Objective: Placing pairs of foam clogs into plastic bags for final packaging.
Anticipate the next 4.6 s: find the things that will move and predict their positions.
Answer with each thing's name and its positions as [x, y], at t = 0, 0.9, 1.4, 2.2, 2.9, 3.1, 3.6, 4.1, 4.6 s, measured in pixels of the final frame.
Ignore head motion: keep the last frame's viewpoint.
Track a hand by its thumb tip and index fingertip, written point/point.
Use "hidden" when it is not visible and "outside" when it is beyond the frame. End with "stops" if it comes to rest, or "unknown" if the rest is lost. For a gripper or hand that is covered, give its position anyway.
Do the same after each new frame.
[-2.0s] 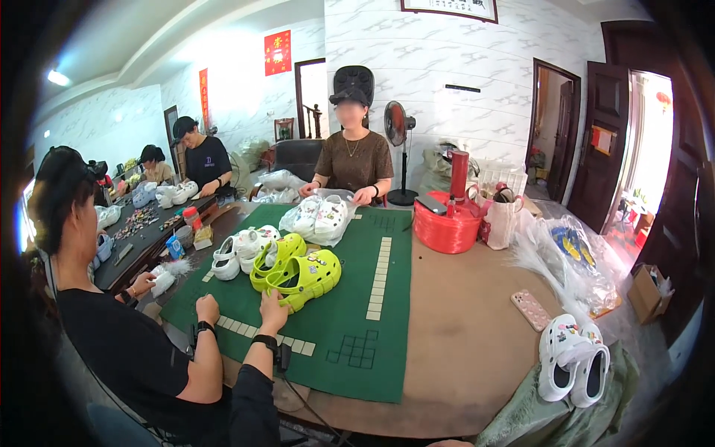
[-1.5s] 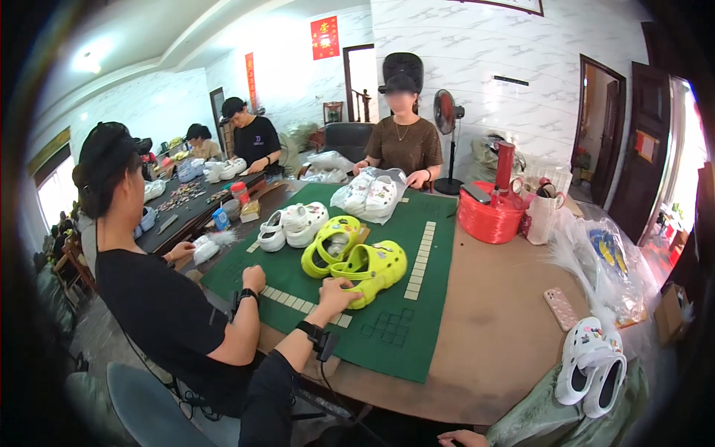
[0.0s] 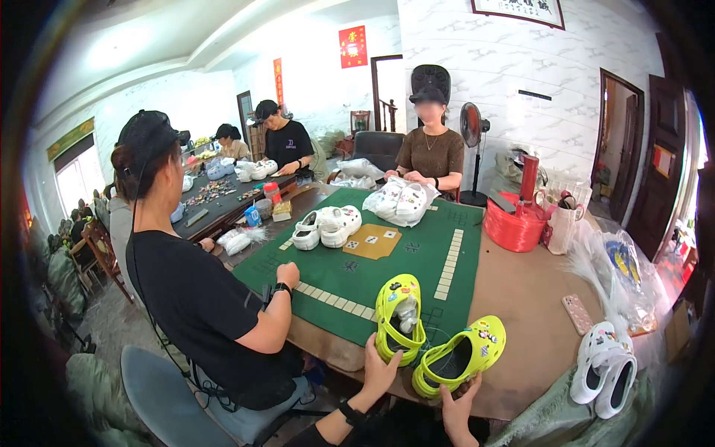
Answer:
lime green foam clog: [399, 317] [454, 346] [469, 345] [468, 343] [477, 342] [470, 341] [471, 339] [464, 340] [462, 333]
lime green foam clog: [460, 356] [497, 355] [501, 351] [501, 350] [506, 348] stops
clear plastic bag: [407, 314] [460, 343] [461, 345] [458, 344] [462, 346] [465, 350] [463, 351] [451, 358] [442, 378]
left hand: [403, 353]/[375, 333] [439, 382]/[426, 355] [439, 365]/[437, 346] [453, 348]/[449, 345] [451, 347]/[453, 344] [453, 354]/[455, 350] [451, 367]/[452, 362] [450, 392]/[434, 346] [450, 389]/[452, 357]
right hand: [441, 389]/[477, 369] [505, 382]/[520, 363] [509, 378]/[515, 363] [517, 379]/[513, 368] [441, 393]/[480, 371] [438, 382]/[483, 363] [458, 377]/[478, 353] [453, 379]/[456, 373] [461, 402]/[465, 393]

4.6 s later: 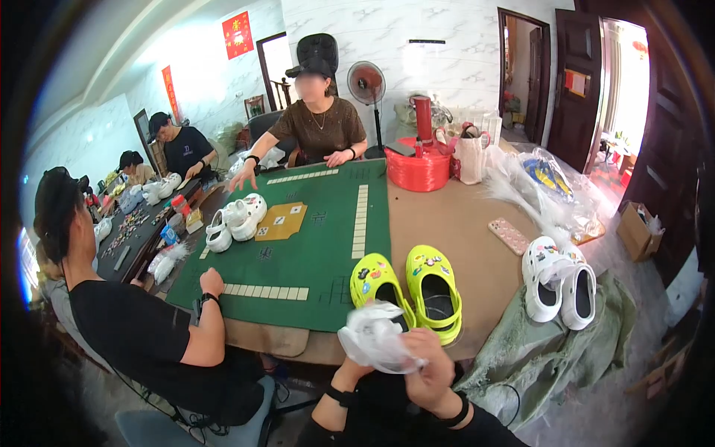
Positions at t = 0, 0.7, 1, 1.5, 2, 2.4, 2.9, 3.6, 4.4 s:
clear plastic bag: [378, 339] [410, 366] [410, 350] [357, 330] [348, 322] [398, 314] [419, 312] [341, 291] [315, 315]
left hand: [397, 345]/[385, 314] [351, 372]/[376, 318] [368, 348]/[342, 313] [319, 339]/[296, 322] [337, 344]/[325, 319] [317, 350]/[318, 314] [404, 366]/[383, 329] [360, 383]/[311, 374] [334, 367]/[322, 344]
right hand: [399, 359]/[397, 349] [470, 359]/[454, 374] [504, 331]/[487, 336] [460, 334]/[459, 329] [416, 365]/[409, 352] [448, 355]/[448, 335] [411, 359]/[427, 334] [352, 364]/[347, 357] [390, 318]/[411, 306]

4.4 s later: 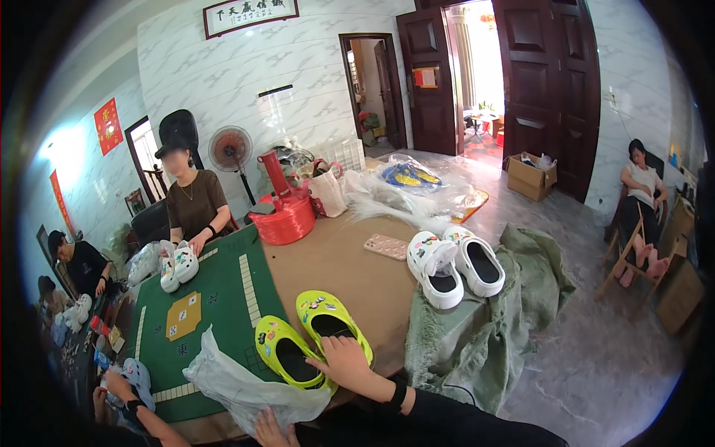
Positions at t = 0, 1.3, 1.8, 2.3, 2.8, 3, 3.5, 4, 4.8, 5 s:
lime green foam clog: [290, 354] [296, 350] [335, 341] [363, 411] [353, 428] [352, 423] [362, 419] outside stops
lime green foam clog: [332, 324] [332, 324] [348, 290] [310, 354] [290, 386] [289, 384] [304, 369] [292, 415] stops
clear plastic bag: [248, 389] [252, 391] [258, 382] [267, 358] [265, 355] [265, 351] [249, 335] [265, 365] [271, 352] [273, 350]
left hand: [292, 428]/[268, 411] [278, 427]/[256, 423] [302, 429]/[293, 416] [315, 399]/[313, 396] [295, 408]/[291, 405] [287, 390]/[282, 387] [302, 386]/[293, 371] [290, 398]/[284, 391] [269, 396]/[270, 378] [277, 392]/[263, 367]
right hand: [308, 366]/[322, 347] [311, 344]/[320, 337] [371, 350]/[371, 338] [407, 405]/[392, 386] [401, 416]/[380, 406] [401, 415]/[381, 405] [410, 411]/[392, 395] [386, 429]/[366, 422] stops

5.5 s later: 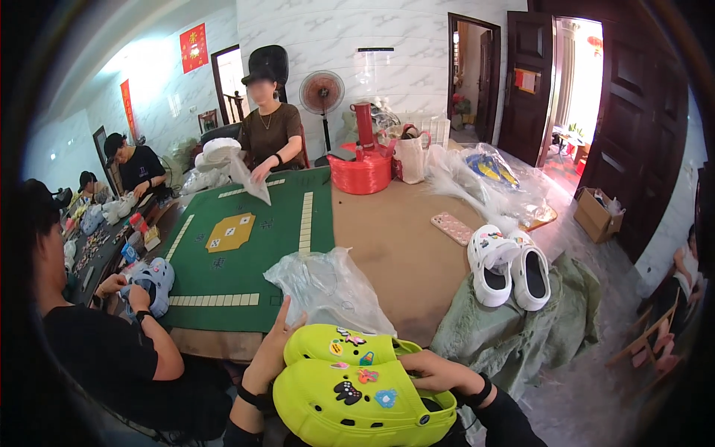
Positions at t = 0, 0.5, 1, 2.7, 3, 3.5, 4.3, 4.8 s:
lime green foam clog: [360, 402] [377, 377] [380, 363] [372, 351] [370, 346] [367, 339] [371, 336] [355, 339]
lime green foam clog: [349, 345] [400, 330] [415, 323] [416, 319] [415, 314] [415, 316] [416, 315] [402, 321]
clear plastic bag: [326, 291] [333, 283] [336, 281] [336, 279] [336, 273] [339, 270] stops
left hand: [304, 345]/[309, 317] [321, 348]/[330, 327] [318, 330]/[314, 328] [324, 342]/[321, 335] [324, 338]/[323, 333] [315, 323]/[314, 321] [330, 343]/[327, 347] [318, 333]/[317, 328]
right hand: [400, 384]/[385, 370] [411, 371]/[422, 363] [413, 364]/[424, 357] [409, 352]/[418, 346] [405, 346]/[415, 342] [397, 343]/[407, 341] [398, 339]/[408, 337] [379, 347]/[388, 341]

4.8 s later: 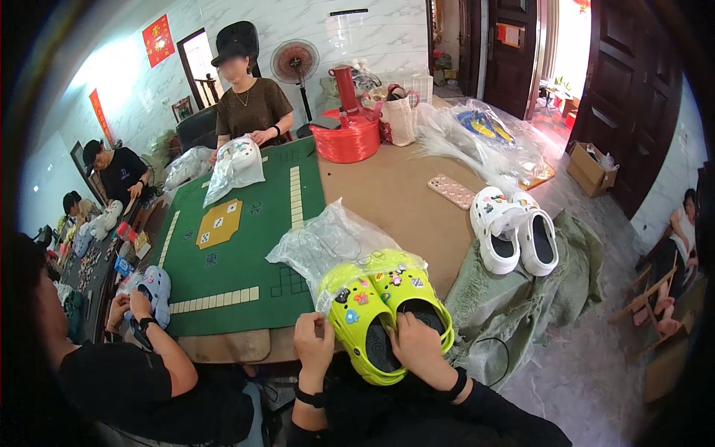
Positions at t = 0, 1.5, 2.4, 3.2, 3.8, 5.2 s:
lime green foam clog: [364, 324] [336, 312] [316, 325] [326, 323] [326, 320] [334, 296]
lime green foam clog: [411, 299] [397, 290] [389, 288] [394, 297] [387, 298] [387, 297]
clear plastic bag: [335, 246] [333, 244] [337, 245] [353, 243] [356, 250] [341, 240]
left hand: [326, 323]/[323, 318] [410, 352]/[399, 341] [390, 356]/[380, 342] [396, 356]/[387, 342] [397, 358]/[385, 349] [301, 311]/[295, 307]
right hand: [390, 329]/[399, 322] [423, 284]/[419, 275] [420, 281]/[421, 273] [430, 295]/[432, 284] [417, 295]/[418, 293] [358, 372]/[349, 352]

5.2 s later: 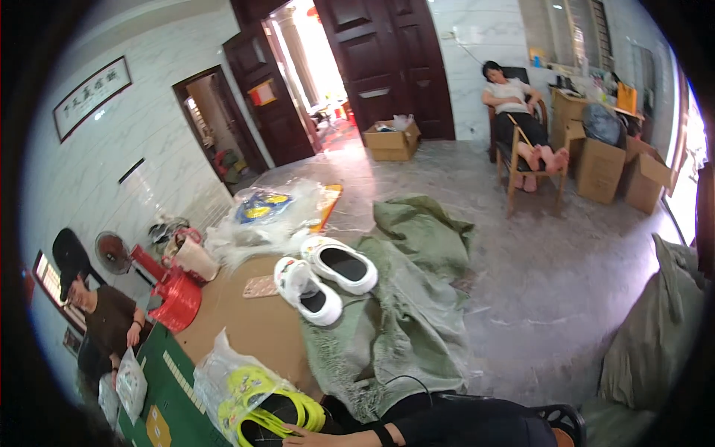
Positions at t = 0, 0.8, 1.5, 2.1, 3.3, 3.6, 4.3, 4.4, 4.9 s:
lime green foam clog: [255, 426] [245, 425] [234, 419] [250, 420] [217, 430] stops
lime green foam clog: [281, 401] [282, 399] [276, 398] [288, 397] [258, 387] stops
clear plastic bag: [232, 382] [237, 392] [244, 395] [257, 392] [256, 399] [263, 396] stops
left hand: outside outside outside outside [311, 412]/[297, 399] [320, 446]/outside outside stops
right hand: outside outside outside/[265, 439] [303, 391]/[301, 381] [332, 396]/[328, 392] [336, 380]/[338, 375] outside outside/[301, 444] [302, 440]/[299, 435]

